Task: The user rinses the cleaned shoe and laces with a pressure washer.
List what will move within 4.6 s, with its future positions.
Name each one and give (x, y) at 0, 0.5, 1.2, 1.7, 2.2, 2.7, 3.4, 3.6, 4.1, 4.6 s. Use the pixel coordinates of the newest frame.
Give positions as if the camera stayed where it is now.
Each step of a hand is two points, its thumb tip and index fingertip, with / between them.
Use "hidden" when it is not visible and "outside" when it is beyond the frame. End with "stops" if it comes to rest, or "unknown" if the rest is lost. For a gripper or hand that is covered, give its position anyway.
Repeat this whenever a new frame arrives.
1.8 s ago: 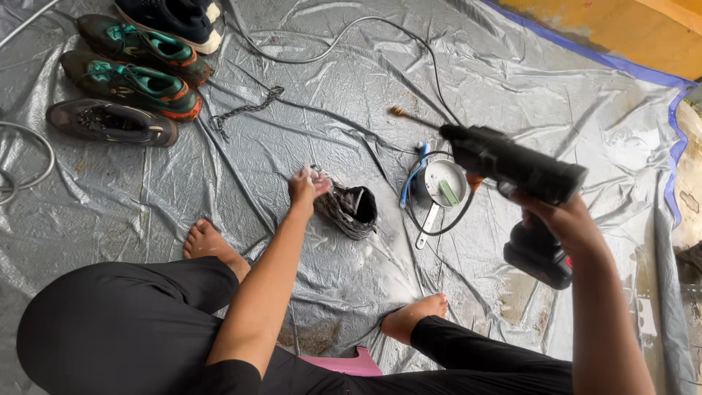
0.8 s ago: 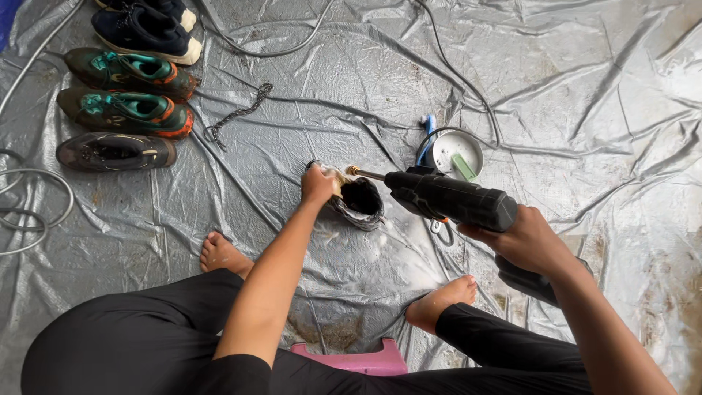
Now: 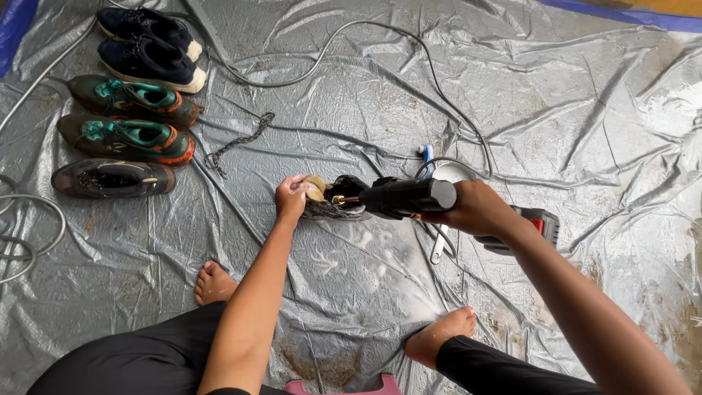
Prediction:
soapy dark shoe: (326, 199) (325, 199) (311, 182) (304, 201) (307, 203) (298, 197) (296, 194) (296, 192) (310, 194) (316, 194)
black cordless pressure washer gun: (415, 199) (417, 200) (409, 209) (408, 241) (418, 247) (426, 247) (427, 215) (431, 209) (430, 222) (437, 232)
left hand: (310, 183)/(306, 176) (300, 194)/(287, 206) (295, 156)/(280, 138) (278, 187)/(275, 163) (282, 184)/(283, 163) (264, 182)/(262, 162) (261, 181)/(256, 163) (264, 179)/(257, 162) (288, 174)/(284, 154) (298, 173)/(296, 152)
right hand: (419, 225)/(438, 214) (419, 222)/(441, 213) (419, 237)/(430, 226) (416, 276)/(438, 271) (430, 280)/(454, 280) (436, 281)/(459, 284) (438, 247)/(462, 247) (443, 238)/(468, 240) (446, 256)/(471, 256) (452, 267)/(477, 269)

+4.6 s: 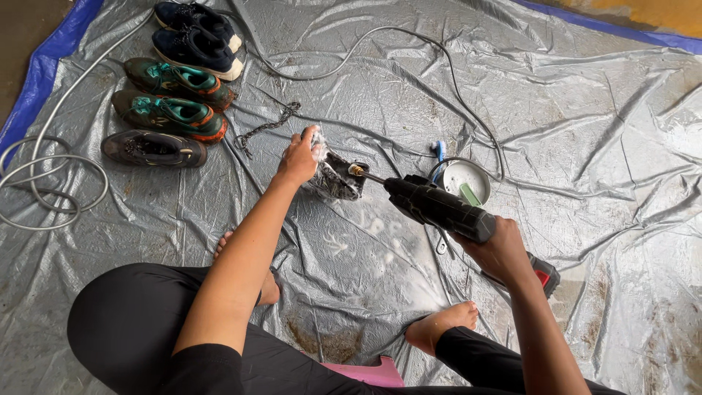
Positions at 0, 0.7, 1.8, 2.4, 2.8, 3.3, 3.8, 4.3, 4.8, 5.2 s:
soapy dark shoe: (335, 173) (331, 172) (331, 174) (328, 172) (328, 174) (320, 171) (316, 172) (314, 170) (313, 172) (320, 171)
left hand: (320, 153)/(320, 134) (314, 152)/(311, 134) (314, 155)/(318, 136) (319, 160)/(329, 144) (321, 160)/(333, 146) (303, 158)/(310, 142) (295, 159)/(301, 143) (289, 156)/(294, 140) (286, 157)/(291, 143) (294, 155)/(300, 140)
right hand: (455, 242)/(478, 247) (452, 243)/(474, 248) (461, 246)/(484, 249) (456, 249)/(477, 250) (454, 250)/(468, 246) (447, 244)/(472, 244) (463, 256)/(482, 256) (464, 254)/(493, 260) (470, 253)/(495, 255) (473, 248)/(500, 253)

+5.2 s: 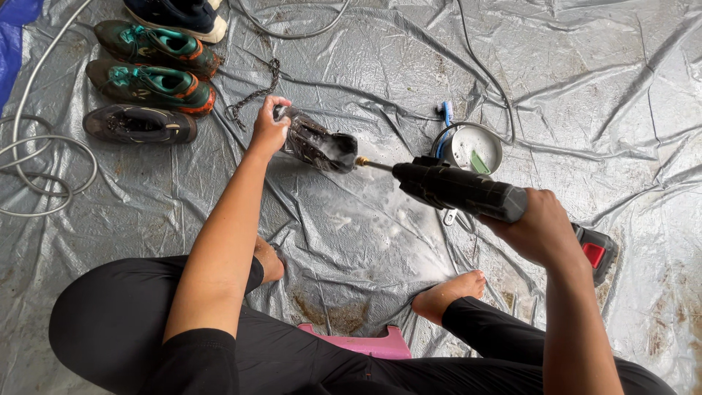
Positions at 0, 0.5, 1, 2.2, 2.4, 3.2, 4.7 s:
soapy dark shoe: (317, 143) (325, 144) (332, 148) (324, 154) (320, 157) (312, 149) (306, 165)
black cordless pressure washer gun: (462, 190) (457, 187) (454, 190) (471, 179) (471, 176) (446, 170) (456, 178)
left hand: (287, 125)/(293, 109) (304, 123)/(310, 107) (325, 110)/(330, 111) (321, 105)/(320, 107) (320, 103)/(320, 109) (311, 107)/(307, 109) (285, 122)/(283, 121)
right hand: (485, 224)/(513, 229) (479, 223)/(504, 226) (473, 223)/(503, 230) (485, 215)/(513, 228) (486, 216)/(514, 227) (461, 201)/(471, 193) (468, 204)/(474, 191)

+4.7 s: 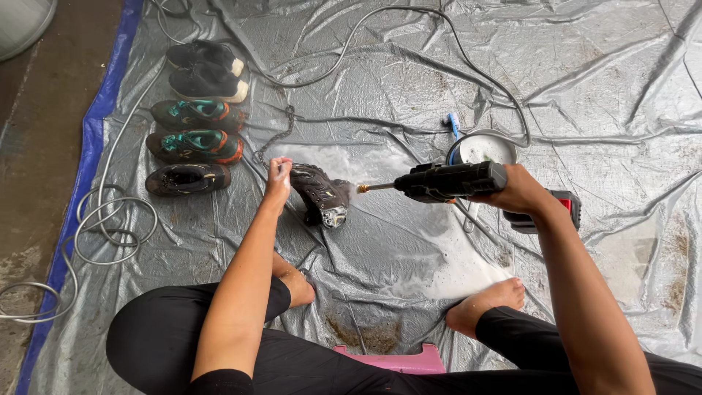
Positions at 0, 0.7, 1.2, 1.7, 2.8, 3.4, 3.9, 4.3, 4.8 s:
black cordless pressure washer gun: (455, 182) (467, 171) (472, 166) (472, 176) (471, 181) (478, 177) stops
left hand: (293, 158)/(292, 157) (320, 149)/(301, 146) (314, 144)/(307, 145) (310, 144)/(302, 145) (297, 146)/(294, 150) (299, 142)/(296, 146) (292, 143)/(289, 152) stops
right hand: (470, 205)/(477, 193) (486, 200)/(492, 184) (486, 194)/(494, 179) (490, 204)/(498, 192) (496, 206)/(511, 197) (509, 205)/(513, 191) (507, 211)/(520, 204) (508, 208)/(523, 203) (507, 206)/(519, 199)

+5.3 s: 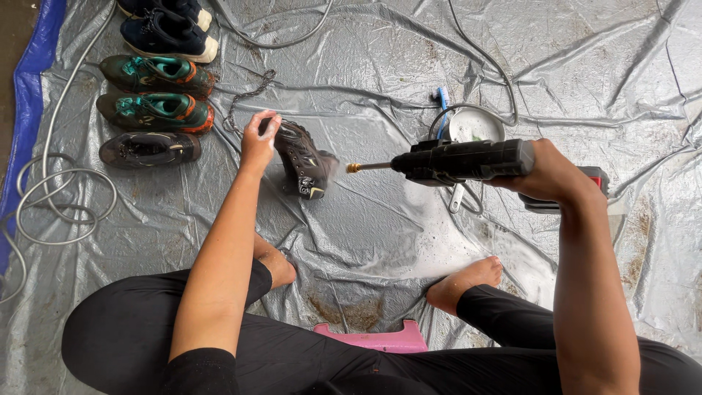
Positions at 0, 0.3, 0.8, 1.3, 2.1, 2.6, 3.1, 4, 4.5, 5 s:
soapy dark shoe: (303, 158) (301, 154) (304, 151) (308, 147) (312, 146) (323, 143) (323, 145) (320, 130) (352, 166) (356, 175)
black cordless pressure washer gun: (466, 161) (471, 155) (462, 162) (463, 154) (454, 162) (477, 151) (480, 152) (489, 155) (500, 156) (511, 154)
left hand: (281, 118)/(280, 115) (299, 120)/(288, 109) (305, 122)/(293, 106) (305, 129)/(306, 111) (321, 122)/(313, 107) (317, 132)/(317, 118) (311, 125)/(296, 131) (291, 106)/(290, 116) (324, 160)/(316, 172) (404, 202)/(396, 159)
right hand: (493, 188)/(504, 181) (497, 184)/(510, 177) (487, 189)/(502, 183) (486, 180)/(499, 178) (476, 190)/(486, 181) (497, 181)/(505, 170) (502, 180)/(512, 174) (507, 188)/(524, 185) (522, 190)/(540, 185) (530, 185)/(544, 180)

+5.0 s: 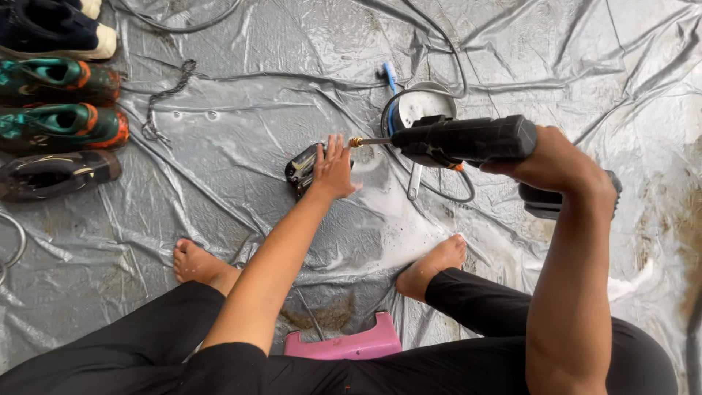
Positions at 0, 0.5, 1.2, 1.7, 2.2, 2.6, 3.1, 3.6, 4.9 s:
soapy dark shoe: (309, 170) (304, 187) (289, 209) (250, 167) (260, 157) (257, 163) stops
black cordless pressure washer gun: (468, 142) (467, 134) (449, 148) (411, 161) (417, 152) stops
left hand: (365, 193)/(351, 147) (304, 151)/(305, 123) (267, 186)/(250, 195) (220, 146)/(220, 159) (274, 186)/(255, 129) (259, 188)/(232, 143) (258, 186)/(226, 141) (256, 188)/(222, 144) (250, 193)/(217, 149)
right hand: (490, 176)/(505, 168) (492, 172)/(497, 158) (477, 181)/(487, 174) (445, 192)/(464, 188) (446, 183)/(457, 171) (450, 190)/(471, 182) (454, 189)/(470, 184) (450, 189)/(471, 188) (435, 188)/(455, 170)

